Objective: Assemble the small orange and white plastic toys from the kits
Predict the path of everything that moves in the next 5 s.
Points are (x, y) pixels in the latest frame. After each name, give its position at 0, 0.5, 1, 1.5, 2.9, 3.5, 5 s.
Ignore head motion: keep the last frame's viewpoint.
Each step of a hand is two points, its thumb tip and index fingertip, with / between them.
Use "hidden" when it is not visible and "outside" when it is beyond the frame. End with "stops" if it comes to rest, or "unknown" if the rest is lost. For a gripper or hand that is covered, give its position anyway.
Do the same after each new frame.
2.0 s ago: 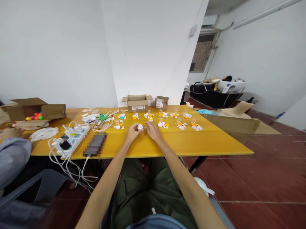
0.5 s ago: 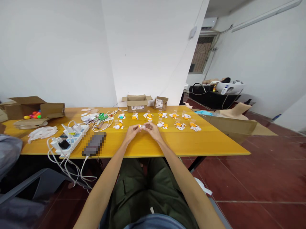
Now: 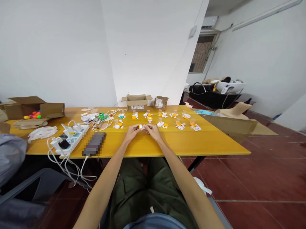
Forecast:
small orange and white plastic toy: (141, 127) (141, 127) (141, 127) (141, 127) (141, 127) (139, 126) (146, 120)
right hand: (142, 125)/(142, 129) (142, 124)/(145, 132) (142, 125)/(144, 132) (143, 124)/(144, 131) (142, 126)/(142, 128) (144, 126)/(142, 127) (146, 126)/(146, 124)

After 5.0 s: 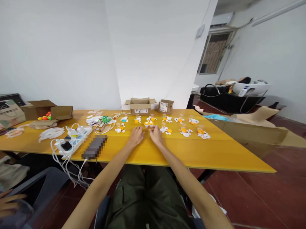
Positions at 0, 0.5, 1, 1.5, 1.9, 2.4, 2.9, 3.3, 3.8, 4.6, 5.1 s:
bunch of orange and white toy parts: (120, 129) (119, 129) (120, 127) (127, 130) (137, 135) (137, 135) (135, 136) (135, 136) (135, 137) (130, 137) (132, 137)
left hand: (142, 133)/(143, 130) (128, 127)/(126, 123) (127, 127)/(127, 128) (130, 131)/(134, 131) (140, 137)/(144, 137) (139, 138)/(143, 132) (132, 134)/(136, 129) (133, 134)/(135, 128) (130, 132)/(133, 128) (126, 126)/(128, 127) (127, 127)/(129, 127)
right hand: (149, 131)/(149, 128) (144, 133)/(145, 134) (145, 133)/(144, 134) (145, 134)/(144, 134) (145, 136)/(144, 135) (144, 136)/(141, 135) (142, 136)/(138, 134) (139, 137)/(137, 137) (137, 139)/(136, 139) (132, 140)/(131, 139) (132, 141)/(131, 139)

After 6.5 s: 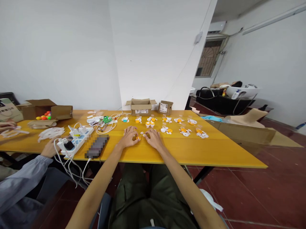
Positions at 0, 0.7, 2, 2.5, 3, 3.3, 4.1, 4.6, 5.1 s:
left hand: (139, 139)/(138, 138) (140, 140)/(141, 138) (133, 135)/(135, 136) (140, 140)/(139, 138) stops

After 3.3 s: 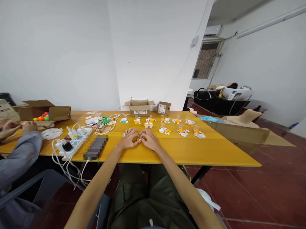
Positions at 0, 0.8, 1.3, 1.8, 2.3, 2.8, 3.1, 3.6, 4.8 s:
left hand: (140, 141)/(140, 140) (140, 142)/(141, 140) (140, 142)/(141, 139) (140, 142)/(141, 139) (134, 137)/(137, 135) (133, 137)/(134, 138) (133, 137)/(135, 139) (133, 137)/(134, 138) (138, 138)/(139, 140)

